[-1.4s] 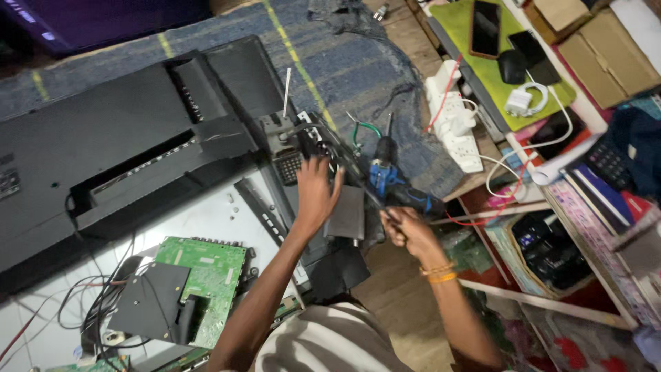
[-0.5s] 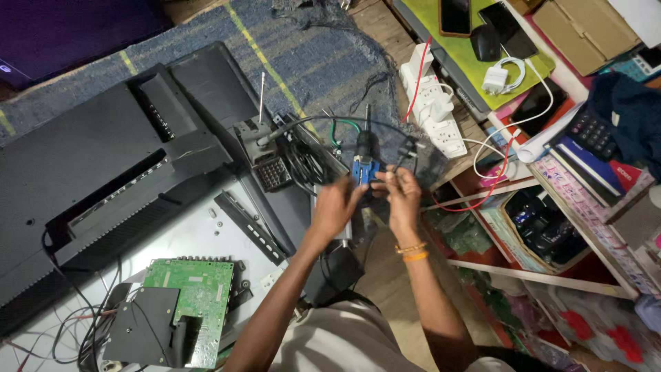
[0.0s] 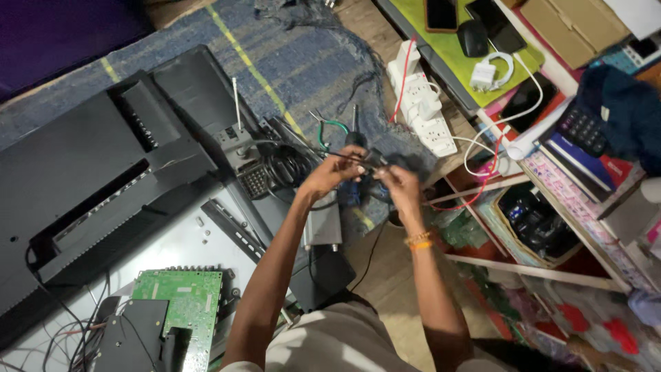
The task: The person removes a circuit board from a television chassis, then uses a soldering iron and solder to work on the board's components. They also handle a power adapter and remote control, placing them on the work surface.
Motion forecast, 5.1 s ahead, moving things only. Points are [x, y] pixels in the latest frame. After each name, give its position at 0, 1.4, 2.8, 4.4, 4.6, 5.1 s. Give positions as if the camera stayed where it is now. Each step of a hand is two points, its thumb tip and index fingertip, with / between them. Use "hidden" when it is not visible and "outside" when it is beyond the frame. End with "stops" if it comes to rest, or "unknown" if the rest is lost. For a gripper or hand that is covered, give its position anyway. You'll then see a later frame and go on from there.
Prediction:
green circuit board with black shield: [165, 318] [165, 318] [165, 318] [165, 318] [165, 318] [189, 310]
black power cord with plug: [374, 160] [442, 128] [423, 135] hidden hidden [414, 149]
grey metal power supply box: [322, 220] [322, 220] [325, 214] [333, 195] stops
left hand: [359, 170]/[363, 157] [427, 159]/[431, 139] [307, 242]/[317, 238] outside outside outside
right hand: [383, 169]/[389, 163] [448, 134]/[440, 114] [413, 144]/[421, 110] [272, 319]/[260, 316] [256, 282]/[254, 265] [245, 258]/[245, 249]

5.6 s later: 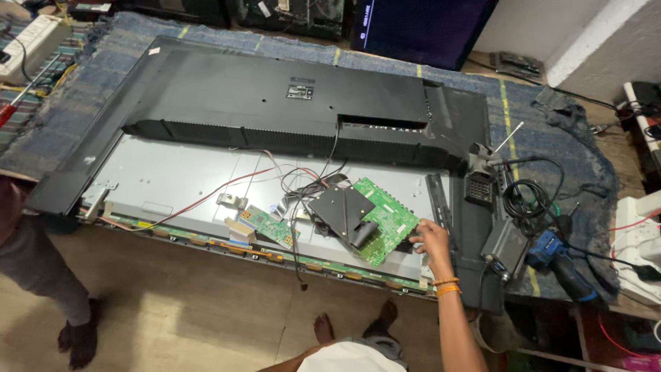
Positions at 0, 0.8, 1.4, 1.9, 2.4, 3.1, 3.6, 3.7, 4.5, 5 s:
green circuit board with black shield: [367, 218] [373, 219] [364, 218] [373, 217] [386, 195] [358, 147] [363, 148] [368, 153] [382, 160] [381, 160]
left hand: [345, 341]/[338, 341] [352, 341]/[347, 338] [352, 332]/[343, 329] [373, 275]/[374, 263] [371, 230]/[371, 225] [328, 117]/[328, 119] [336, 129]/[332, 126] [339, 139]/[334, 134] [353, 163]/[347, 156] [352, 165]/[347, 157]
right hand: [421, 227]/[419, 221] [426, 229]/[426, 223] [425, 229]/[424, 221] [426, 221]/[425, 214] [436, 196]/[432, 189] [400, 117]/[400, 118] [402, 123]/[402, 124] [409, 131]/[409, 131] [420, 144]/[420, 145] [419, 145]/[419, 146]

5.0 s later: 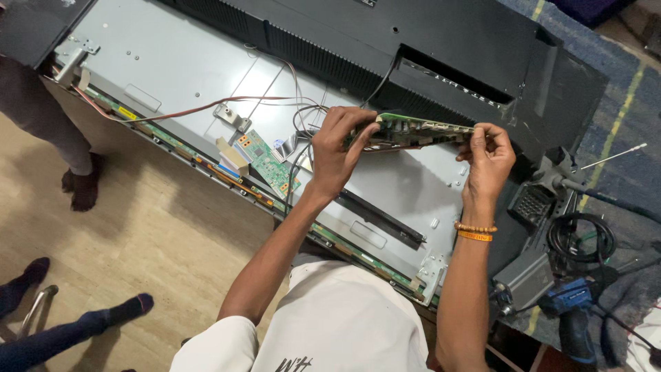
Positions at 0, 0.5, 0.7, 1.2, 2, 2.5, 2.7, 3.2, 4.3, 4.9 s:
green circuit board with black shield: [418, 132] [418, 133] [418, 134] [404, 163] [386, 181] [385, 181] [384, 180] [384, 185] [387, 187] [375, 185]
left hand: [377, 128]/[374, 114] [375, 127]/[371, 114] [375, 127]/[371, 115] [357, 181]/[383, 185] [365, 223]/[371, 221] [363, 222]/[369, 219] [362, 222]/[366, 217] [361, 226]/[365, 221] [328, 200]/[325, 219] [202, 62]/[219, 76]
right hand: [478, 129]/[477, 130] [476, 129]/[475, 129] [476, 128]/[475, 128] [473, 164]/[474, 163] [445, 206]/[447, 198] [445, 206]/[444, 198] [444, 206]/[442, 197] [445, 213]/[445, 205] [449, 218]/[447, 211] [438, 217]/[436, 210]

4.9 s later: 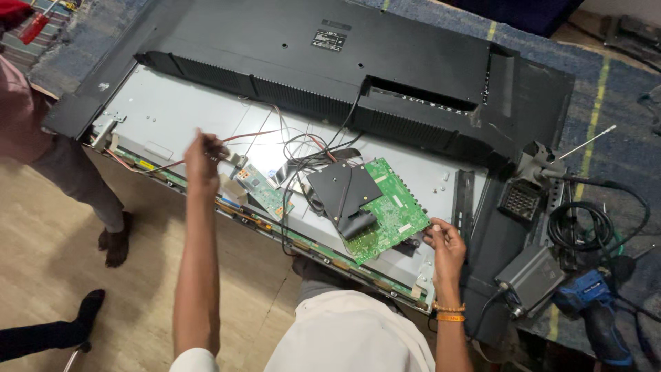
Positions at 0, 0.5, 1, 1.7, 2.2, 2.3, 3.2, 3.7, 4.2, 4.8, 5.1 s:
left hand: [197, 129]/[214, 138] [286, 163]/[291, 171] [256, 136]/[261, 135] [294, 150]/[297, 153] [303, 163]/[307, 159] [304, 164]/[308, 160] [305, 164]/[305, 160] [299, 164]/[299, 161] stops
right hand: [435, 227]/[432, 220] [428, 220]/[426, 213] [433, 218]/[432, 212] [435, 218]/[432, 212] [429, 222]/[428, 215] [431, 223]/[429, 215] [309, 196]/[290, 178] [428, 224]/[429, 215] [434, 228]/[434, 220] [437, 226]/[436, 218] [427, 226]/[428, 218]

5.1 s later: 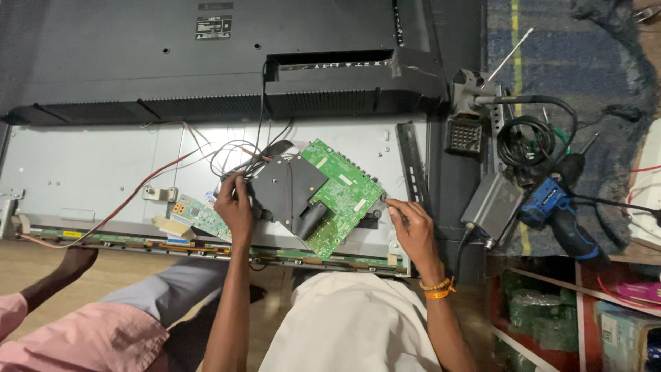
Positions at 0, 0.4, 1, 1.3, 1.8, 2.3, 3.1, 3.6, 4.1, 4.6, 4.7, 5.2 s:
left hand: [239, 178]/[241, 173] [238, 177]/[241, 171] [240, 179]/[242, 174] [240, 180]/[242, 175] [240, 179]/[243, 174] [238, 202]/[236, 200] [314, 243]/[331, 238] [319, 247]/[334, 245] stops
right hand: [390, 209]/[389, 199] [383, 210]/[381, 201] [383, 208]/[382, 199] [385, 207]/[383, 198] [385, 209]/[383, 199] [383, 213]/[380, 204] [384, 206]/[386, 193] [385, 194]/[387, 182] stops

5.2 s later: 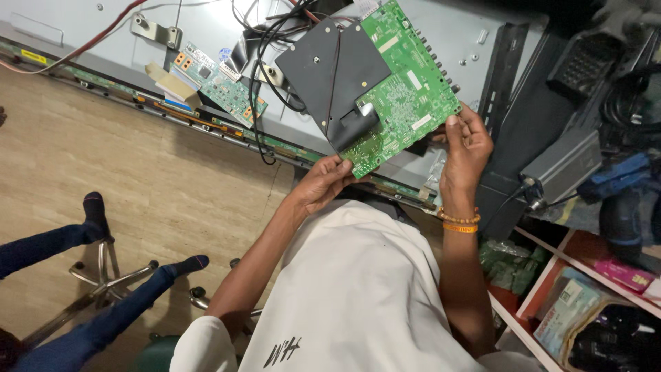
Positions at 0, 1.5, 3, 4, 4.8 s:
green circuit board with black shield: [370, 88] [385, 90] [375, 88] stops
soldering iron: [658, 20] [658, 20] [658, 20] [590, 98] [574, 154]
green solder spool: hidden hidden outside [345, 133] [366, 139]
left hand: [348, 162]/[359, 162] [103, 46]/[136, 37] outside [352, 146]/[356, 131] [370, 150]/[377, 133]
right hand: [449, 116]/[453, 103] [451, 134]/[456, 125] [617, 72]/[641, 71] [589, 81]/[601, 76] [586, 174]/[568, 164]

